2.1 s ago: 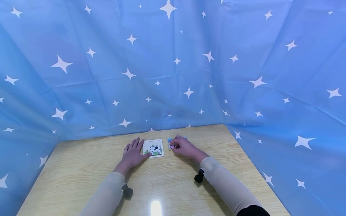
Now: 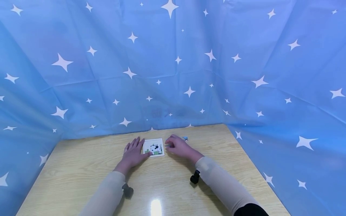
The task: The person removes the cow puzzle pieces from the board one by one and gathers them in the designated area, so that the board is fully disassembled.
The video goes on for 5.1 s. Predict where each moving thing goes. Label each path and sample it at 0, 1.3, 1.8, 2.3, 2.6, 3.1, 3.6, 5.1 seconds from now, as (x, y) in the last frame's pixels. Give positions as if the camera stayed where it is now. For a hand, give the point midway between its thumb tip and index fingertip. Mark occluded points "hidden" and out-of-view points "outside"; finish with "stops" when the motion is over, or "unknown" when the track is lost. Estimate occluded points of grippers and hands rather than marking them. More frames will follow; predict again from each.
white cow-body puzzle piece: (154, 147) (153, 147) (153, 148) (154, 147) (153, 148) (153, 148) (156, 147) (177, 145)
right hand: (169, 147) (156, 149) (156, 149) (156, 148) (157, 146) (158, 147) (160, 146) (181, 145)

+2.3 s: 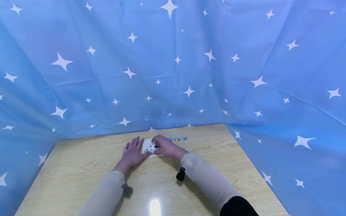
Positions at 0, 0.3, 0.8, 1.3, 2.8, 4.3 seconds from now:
white cow-body puzzle piece: (153, 147) (153, 147) (153, 147) (156, 147) (176, 145) (179, 146)
right hand: (156, 147) (156, 146) (157, 146) (160, 146) (181, 144) (184, 145)

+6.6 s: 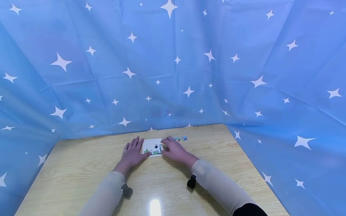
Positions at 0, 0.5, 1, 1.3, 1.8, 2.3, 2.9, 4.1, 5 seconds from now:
puzzle piece with large black spot: (157, 146) (157, 147) (157, 146) (157, 147) (157, 146) (156, 146) (156, 147) (172, 144) (183, 144)
right hand: (165, 147) (159, 149) (159, 150) (159, 150) (159, 150) (160, 148) (160, 148) (176, 145) (188, 144)

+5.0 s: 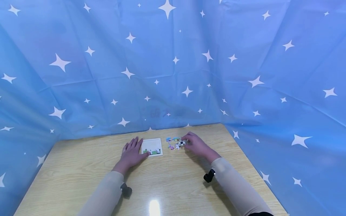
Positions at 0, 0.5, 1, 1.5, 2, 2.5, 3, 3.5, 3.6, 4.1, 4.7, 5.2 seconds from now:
right hand: (187, 143) (189, 143) (190, 145) (189, 145) (189, 145) (180, 145) (158, 148) (150, 152) (149, 152) (150, 153) (150, 152) (151, 150)

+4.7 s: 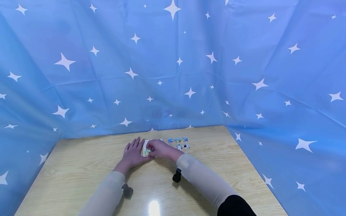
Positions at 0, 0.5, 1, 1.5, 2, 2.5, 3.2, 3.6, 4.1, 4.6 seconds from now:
green grass corner puzzle piece: (148, 152) (149, 151) (158, 152) (169, 155) (173, 155) stops
right hand: (151, 153) (153, 151) (163, 152) (174, 156) (177, 156) (177, 157) (177, 157) (174, 157) (162, 152) (158, 154)

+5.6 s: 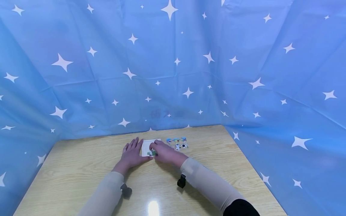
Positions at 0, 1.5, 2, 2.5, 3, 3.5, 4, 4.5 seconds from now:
cow-legs and grass puzzle piece: (152, 153) (156, 153) (168, 150) (175, 150) (179, 151) (180, 153) stops
right hand: (157, 154) (160, 153) (172, 152) (178, 153) (182, 153) (184, 154) stops

